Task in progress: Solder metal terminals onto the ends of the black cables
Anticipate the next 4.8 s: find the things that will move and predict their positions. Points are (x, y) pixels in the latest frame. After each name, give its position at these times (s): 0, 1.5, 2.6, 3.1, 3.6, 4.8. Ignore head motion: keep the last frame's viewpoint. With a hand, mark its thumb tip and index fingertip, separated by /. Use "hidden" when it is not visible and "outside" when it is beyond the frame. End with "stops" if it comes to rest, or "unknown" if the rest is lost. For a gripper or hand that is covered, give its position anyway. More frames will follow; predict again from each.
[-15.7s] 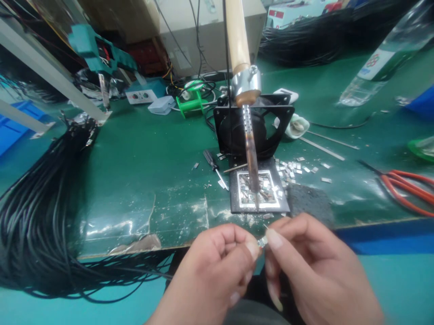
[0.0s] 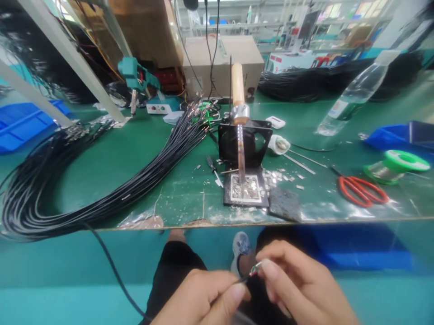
black cable with metal terminal: (125, 291) (126, 295) (119, 263) stops
few black cables with terminals: hidden hidden hidden (127, 158) (117, 198) (61, 324)
left hand: (253, 289)/outside (248, 288)/(246, 314) (155, 180)/(152, 168) (130, 161)/(129, 163) (121, 213)/(121, 214) (233, 291)/(230, 302)
right hand: (260, 259)/(258, 273) (250, 261)/(269, 294) (251, 252)/(252, 248) unknown

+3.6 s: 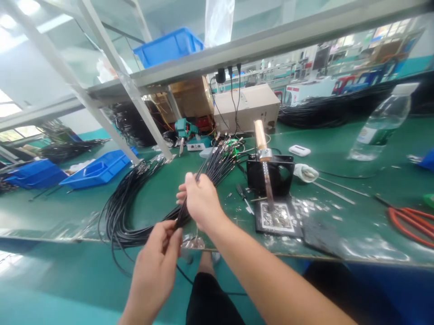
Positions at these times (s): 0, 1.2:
few black cables with terminals: (180, 217) (151, 305)
left hand: (184, 228)/(180, 229) (276, 313)/outside
right hand: (186, 176)/(184, 184) (285, 299)/outside

